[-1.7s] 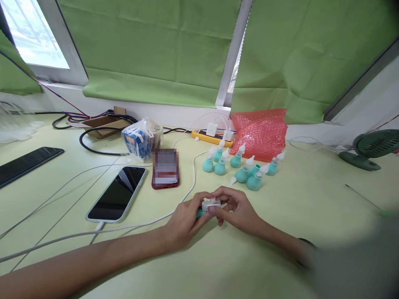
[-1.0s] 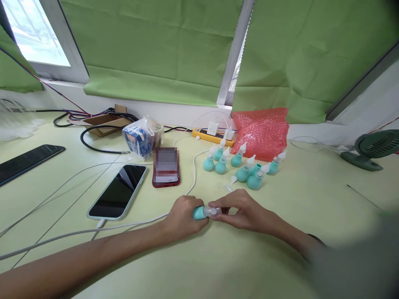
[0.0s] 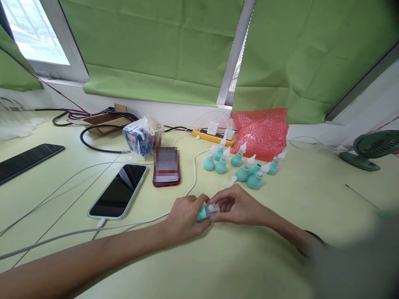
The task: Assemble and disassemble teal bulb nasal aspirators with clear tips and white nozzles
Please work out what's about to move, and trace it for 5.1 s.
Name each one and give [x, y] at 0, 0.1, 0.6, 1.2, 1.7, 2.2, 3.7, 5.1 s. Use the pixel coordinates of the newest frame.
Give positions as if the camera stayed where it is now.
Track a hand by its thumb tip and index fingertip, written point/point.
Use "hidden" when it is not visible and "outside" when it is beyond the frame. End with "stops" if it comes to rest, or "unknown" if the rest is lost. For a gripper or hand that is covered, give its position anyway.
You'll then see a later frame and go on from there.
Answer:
teal bulb aspirator with clear tip: [203, 213] [203, 215] [199, 207] [199, 210] [199, 211] [200, 213] [212, 173] [212, 173]
white nozzle: hidden hidden hidden [237, 197] [223, 203] [220, 206] [216, 160] [216, 160]
left hand: [211, 217]/[207, 208] [213, 219]/[209, 207] [212, 208]/[210, 204] [213, 211]/[211, 208] [214, 211]/[211, 213] [213, 212]/[208, 216] [199, 198]/[207, 193] [203, 205]/[211, 204]
right hand: [214, 222]/[208, 208] [222, 207]/[216, 196] [227, 190]/[230, 187] [243, 201]/[244, 199] [228, 210]/[224, 208] [224, 213]/[219, 210] [219, 155]/[220, 154] [231, 185]/[229, 185]

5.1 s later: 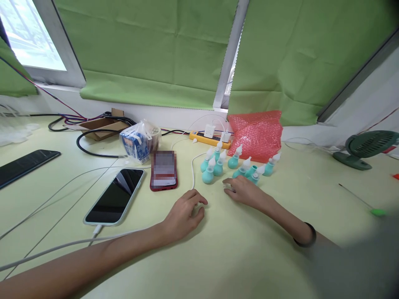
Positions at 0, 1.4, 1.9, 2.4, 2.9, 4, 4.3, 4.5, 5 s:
clear plastic tip: [228, 189] [206, 201] [206, 203] [205, 203] [206, 203] [210, 207] stops
left hand: [200, 208]/[208, 207] [207, 204]/[201, 200] [208, 208]/[203, 199] [207, 209]/[203, 200] [207, 207]/[202, 200] [212, 213]/[208, 208] stops
right hand: [228, 188]/[226, 187] [211, 200]/[208, 197] [214, 205]/[209, 199] [213, 206]/[208, 198] [212, 209]/[208, 200] [213, 203]/[210, 208] [213, 202]/[211, 208] [213, 202]/[211, 208] [214, 208]/[211, 205]

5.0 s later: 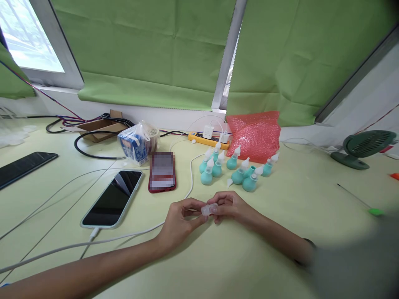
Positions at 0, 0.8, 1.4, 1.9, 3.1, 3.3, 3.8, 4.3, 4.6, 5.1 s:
clear plastic tip: [209, 210] [241, 180] [256, 164] [255, 164] [255, 163] [261, 160] [275, 153] [293, 143] [232, 199] [213, 215]
teal aspirator bulb: [249, 172] [249, 172] [249, 172] [249, 172] [249, 172] [249, 172] [249, 172] [272, 150] [208, 217] [195, 220]
left hand: [210, 217]/[209, 209] [202, 213]/[207, 209] [200, 214]/[206, 211] [200, 214]/[207, 212] [201, 216]/[209, 215] [201, 217]/[209, 215] [202, 217]/[209, 216] [202, 217]/[208, 215] [214, 233]/[208, 200] [211, 222]/[210, 214]
right hand: [212, 210]/[209, 207] [257, 160]/[263, 166] [251, 165]/[259, 170] [251, 164]/[261, 171] [249, 163]/[259, 169] [250, 162]/[260, 169] [251, 161]/[260, 170] [292, 135]/[290, 147] [237, 189]/[226, 195] [216, 205]/[220, 222]

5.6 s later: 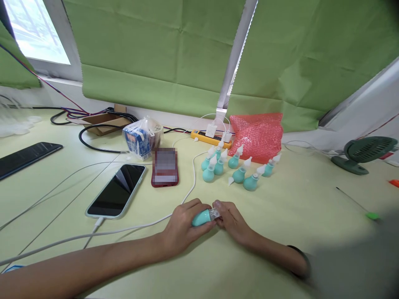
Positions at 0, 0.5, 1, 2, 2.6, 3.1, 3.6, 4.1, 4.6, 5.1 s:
clear plastic tip: [215, 213] [215, 213] [215, 207] [209, 204] [209, 205] [208, 206] [207, 209] [206, 208] [212, 209] [283, 176]
teal aspirator bulb: [201, 218] [201, 217] [200, 213] [195, 211] [194, 212] [194, 213] [194, 216] [193, 214] [199, 215] [278, 185]
white nozzle: [231, 180] [231, 180] [231, 180] [218, 199] [217, 201] [217, 200] [215, 205] [214, 203] [219, 203] [288, 168]
left hand: [213, 222]/[213, 213] [216, 222]/[215, 214] [214, 216]/[212, 209] [212, 210]/[211, 205] [212, 210]/[213, 206] [212, 211]/[215, 208] [211, 213]/[213, 209] [210, 212]/[212, 209] [212, 219]/[208, 206] [206, 212]/[212, 207]
right hand: [214, 199]/[220, 219] [217, 200]/[218, 218] [220, 196]/[218, 213] [225, 200]/[220, 197] [222, 208]/[218, 200] [223, 206]/[228, 204] [222, 209]/[226, 207] [221, 207]/[225, 205] [220, 204]/[216, 203] [283, 164]/[294, 173]

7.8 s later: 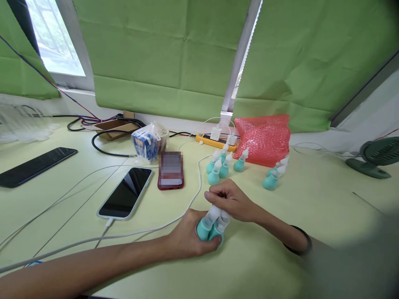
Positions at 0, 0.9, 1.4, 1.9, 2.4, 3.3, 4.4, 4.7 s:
teal bulb nasal aspirator: [204, 229] [198, 215] [198, 219] [199, 219] [199, 223] [201, 231] [202, 220] [201, 220]
teal bulb nasal aspirator: [216, 235] [214, 218] [213, 220] [215, 221] [215, 226] [218, 238] [215, 229] [214, 224]
left hand: [217, 239]/[209, 240] [215, 211]/[213, 209] [218, 217]/[210, 215] [215, 212]/[210, 212] [216, 216]/[210, 216] [221, 229]/[210, 230] [223, 231]/[214, 232] [221, 232]/[217, 227]
right hand: [204, 197]/[226, 204] [225, 182]/[225, 187] [215, 214]/[211, 203] [219, 204]/[214, 199] [221, 211]/[215, 211] [223, 211]/[215, 198] [213, 212]/[227, 217] [225, 191]/[236, 196]

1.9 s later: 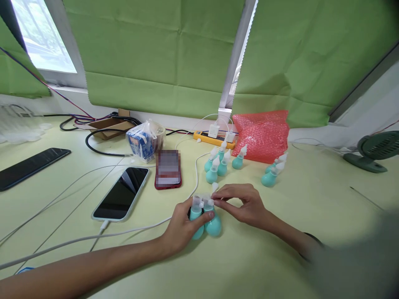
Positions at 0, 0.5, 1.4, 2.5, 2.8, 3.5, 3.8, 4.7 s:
teal bulb nasal aspirator: [196, 220] [197, 225] [199, 233] [199, 222] [199, 221] [203, 222] [203, 226] [190, 212]
teal bulb nasal aspirator: [213, 223] [213, 229] [215, 242] [213, 233] [213, 227] hidden hidden [198, 194]
left hand: [214, 212]/[208, 212] [215, 216]/[209, 216] [219, 230]/[209, 231] [222, 231]/[213, 233] [220, 232]/[215, 227] [209, 225]/[219, 216] [206, 229]/[218, 222] [203, 199]/[201, 193]
right hand: [218, 204]/[212, 199] [220, 211]/[214, 211] [221, 211]/[214, 198] [212, 212]/[226, 217] [223, 190]/[234, 195] [206, 227]/[206, 214] [208, 221]/[218, 227] [216, 205]/[225, 211]

